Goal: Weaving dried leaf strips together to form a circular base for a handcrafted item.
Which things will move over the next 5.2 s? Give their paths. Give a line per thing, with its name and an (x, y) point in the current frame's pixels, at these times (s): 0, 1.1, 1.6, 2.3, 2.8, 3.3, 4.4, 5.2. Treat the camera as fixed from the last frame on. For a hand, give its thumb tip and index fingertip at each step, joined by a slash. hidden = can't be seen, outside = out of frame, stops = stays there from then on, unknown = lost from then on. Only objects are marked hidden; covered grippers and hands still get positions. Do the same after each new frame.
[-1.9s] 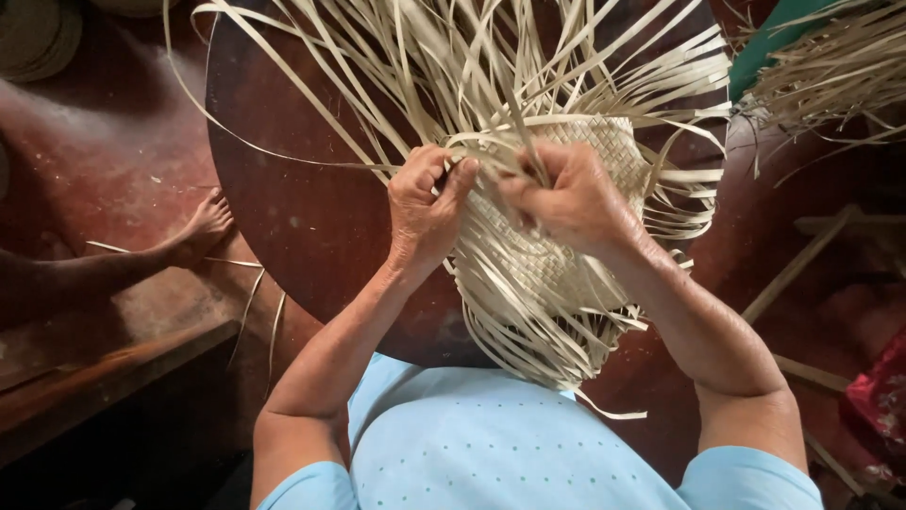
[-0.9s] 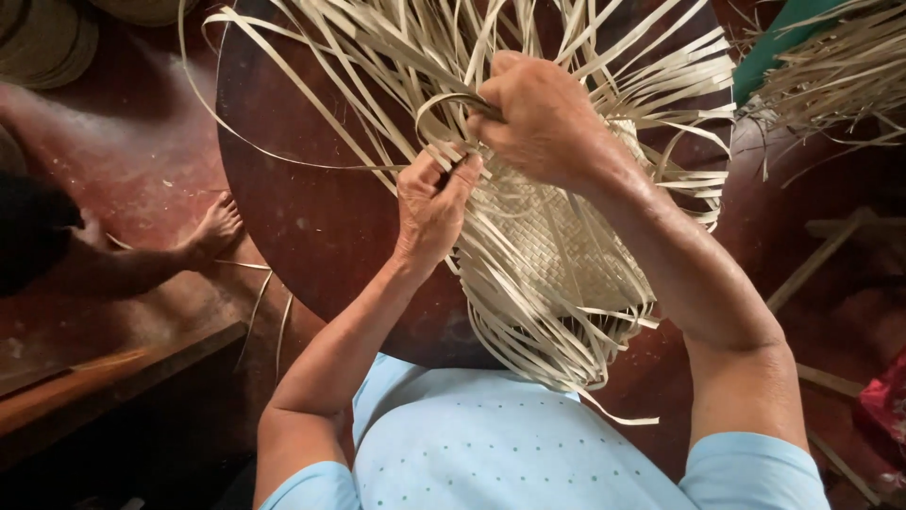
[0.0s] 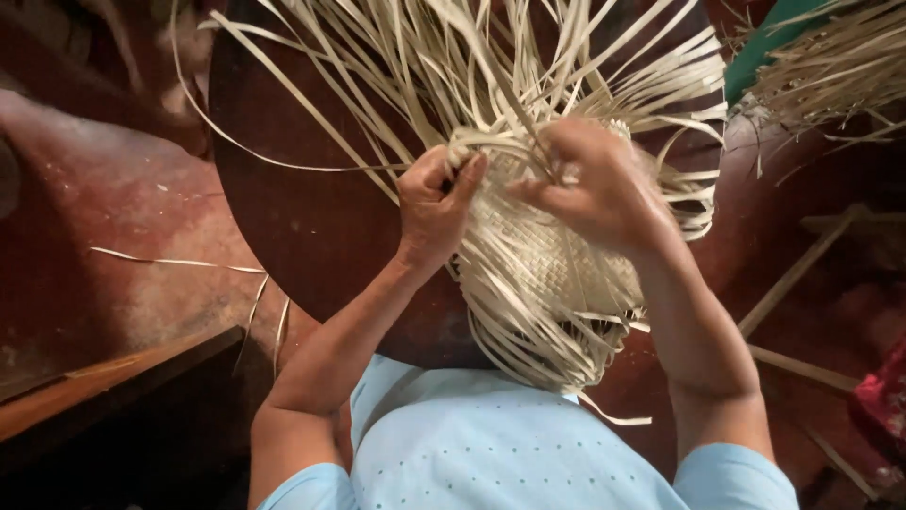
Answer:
woven dried-leaf base with loose strips: (549, 229) (548, 218) (533, 212) (541, 206) (544, 208) (544, 203) (553, 233) (549, 237)
left hand: (482, 155)/(474, 181) (427, 141)/(442, 143) outside (460, 164)/(463, 132) (462, 186)/(452, 187) (87, 31)/outside (499, 195)/(475, 207) (503, 197)/(475, 213)
right hand: (516, 187)/(537, 180) (538, 264)/(533, 259) (532, 262)/(533, 260) (514, 250)/(519, 239) (528, 272)/(527, 247) (529, 273)/(553, 237) (559, 166)/(552, 165) (429, 140)/(387, 133)

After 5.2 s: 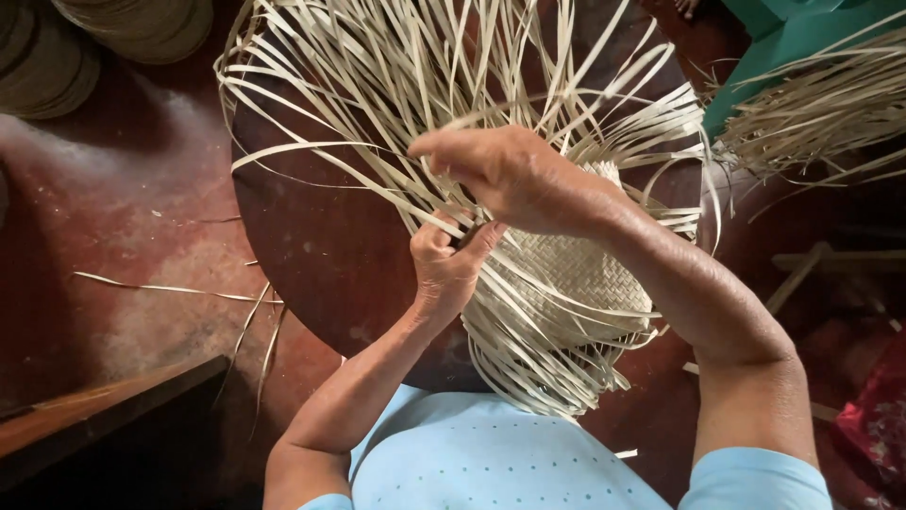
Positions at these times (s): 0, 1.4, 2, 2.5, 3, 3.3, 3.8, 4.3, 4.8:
woven dried-leaf base with loose strips: (555, 258) (560, 257) (557, 260) (559, 255) (560, 250) (565, 245) stops
left hand: (511, 223)/(484, 237) (474, 191)/(476, 182) (122, 277)/(53, 287) (460, 215)/(450, 219) (479, 216)/(478, 219) (476, 212)/(479, 223) (477, 207)/(479, 210) stops
right hand: (449, 169)/(411, 161) (500, 199)/(497, 205) (487, 196)/(500, 203) (494, 188)/(493, 192) (515, 207)/(520, 205) (527, 131)/(518, 141) (538, 128)/(546, 147) (474, 184)/(473, 198) (480, 179)/(483, 194)

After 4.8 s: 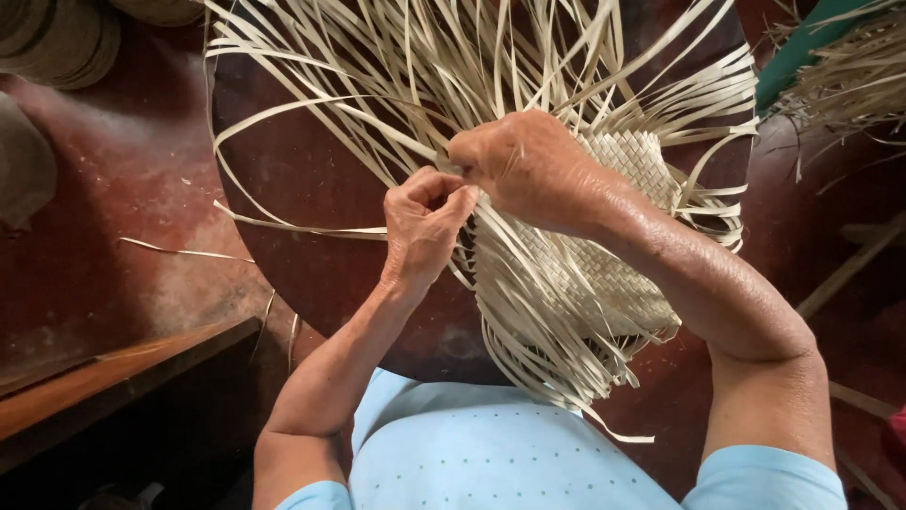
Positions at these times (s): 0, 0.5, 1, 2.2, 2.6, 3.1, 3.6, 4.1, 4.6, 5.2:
left hand: (472, 191)/(474, 201) (464, 181)/(461, 185) (474, 197)/(457, 226) (485, 187)/(489, 191) (476, 179)/(484, 192) (469, 181)/(473, 187) (478, 188)/(476, 200) (481, 184)/(483, 184) (486, 174)/(485, 189) (480, 175)/(462, 210)
right hand: (470, 166)/(474, 183) (475, 159)/(482, 174) (457, 168)/(471, 172) (511, 220)/(502, 219) (509, 184)/(478, 198) (528, 233)/(523, 245) (488, 171)/(443, 184) (456, 164)/(462, 168) (513, 235)/(540, 243) (509, 212)/(524, 225)

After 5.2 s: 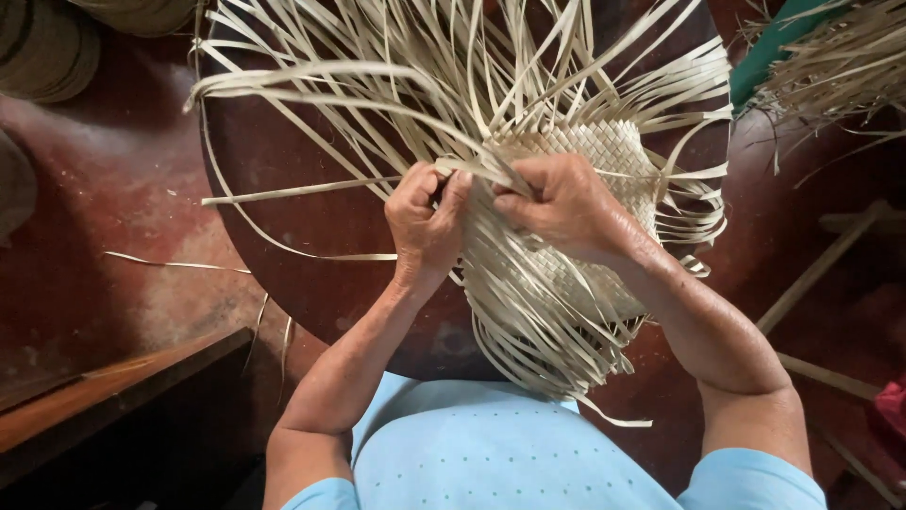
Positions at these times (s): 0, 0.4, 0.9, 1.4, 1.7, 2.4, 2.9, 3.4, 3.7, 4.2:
left hand: (465, 172)/(449, 207) (459, 171)/(453, 204) (477, 180)/(471, 174) (471, 172)/(460, 199) (459, 170)/(453, 203) (471, 166)/(460, 194) (480, 165)/(464, 199) (472, 166)/(462, 200) (475, 170)/(480, 167) (474, 163)/(473, 157)
right hand: (495, 207)/(510, 219) (478, 195)/(488, 216) (452, 175)/(446, 159) (449, 145)/(455, 163) (481, 186)/(501, 205) (508, 187)/(531, 206) (509, 186)/(515, 192) (494, 152)/(489, 180) (484, 170)/(444, 162) (488, 279)/(447, 253)

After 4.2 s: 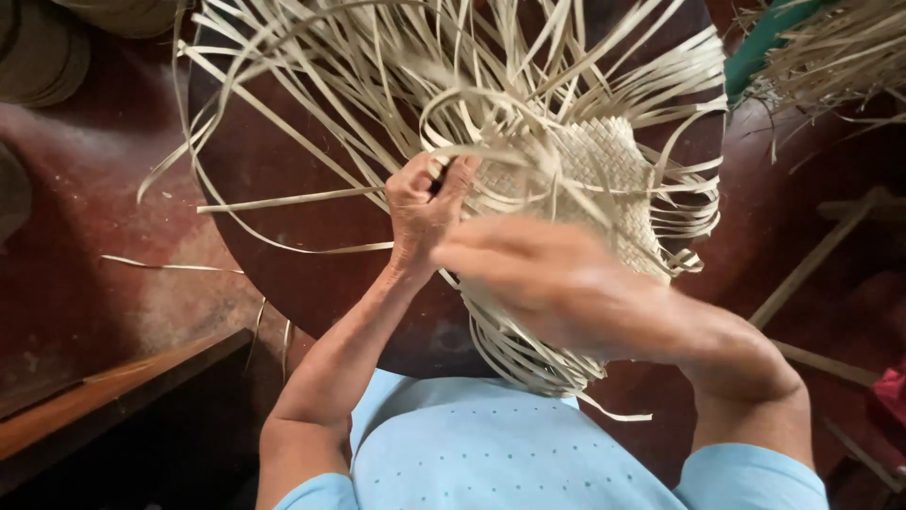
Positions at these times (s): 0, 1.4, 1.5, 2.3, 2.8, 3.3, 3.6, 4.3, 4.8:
left hand: (466, 161)/(465, 154) (453, 177)/(457, 158) (254, 104)/(230, 81) (478, 124)/(485, 122) (471, 129)/(476, 133) (422, 164)/(426, 180) (441, 194)/(434, 192) (447, 194)/(431, 176) (477, 163)/(463, 176)
right hand: (482, 278)/(440, 253) (520, 258)/(541, 267) (517, 264)/(540, 274) (497, 122)/(514, 141) (501, 125)/(507, 139) (494, 126)/(500, 135) (521, 123)/(516, 108) (493, 190)/(483, 196) (505, 192)/(489, 189)

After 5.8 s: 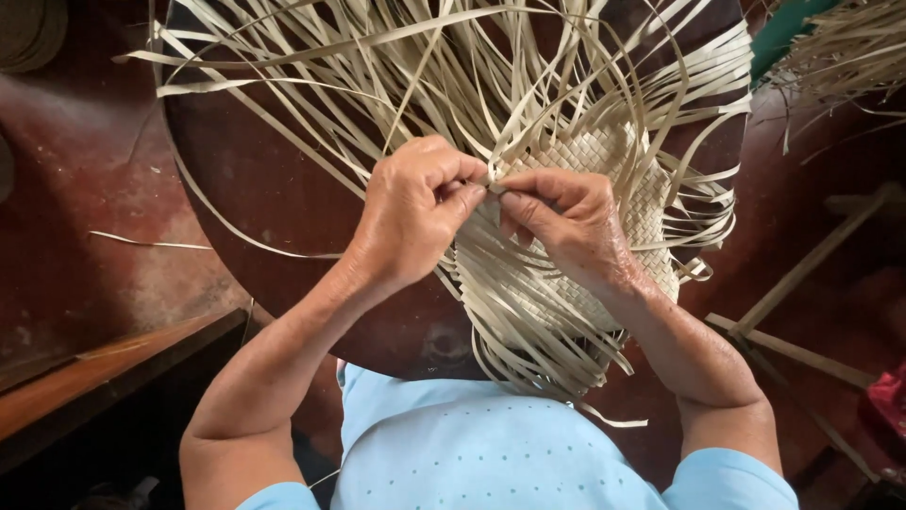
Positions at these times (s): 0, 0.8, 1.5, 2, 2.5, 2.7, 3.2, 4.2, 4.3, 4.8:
woven dried-leaf base with loose strips: (566, 224) (560, 231) (557, 231) (548, 234) (548, 238) (547, 239) (554, 244) stops
left hand: (479, 192)/(486, 186) (459, 195)/(469, 202) (460, 188)/(465, 181) (457, 188)/(464, 187) (463, 184)/(461, 190) (465, 179)/(467, 183) (477, 167)/(472, 171) (426, 225)/(428, 229) (442, 215)/(417, 263) (458, 235)/(458, 225)
right hand: (502, 196)/(492, 190) (488, 202)/(475, 197) (490, 251)/(476, 245) (455, 125)/(428, 137) (482, 145)/(507, 187) (470, 131)/(506, 160) (472, 130)/(461, 160) (488, 162)/(487, 170) (490, 166)/(491, 179) (491, 171)/(498, 184)

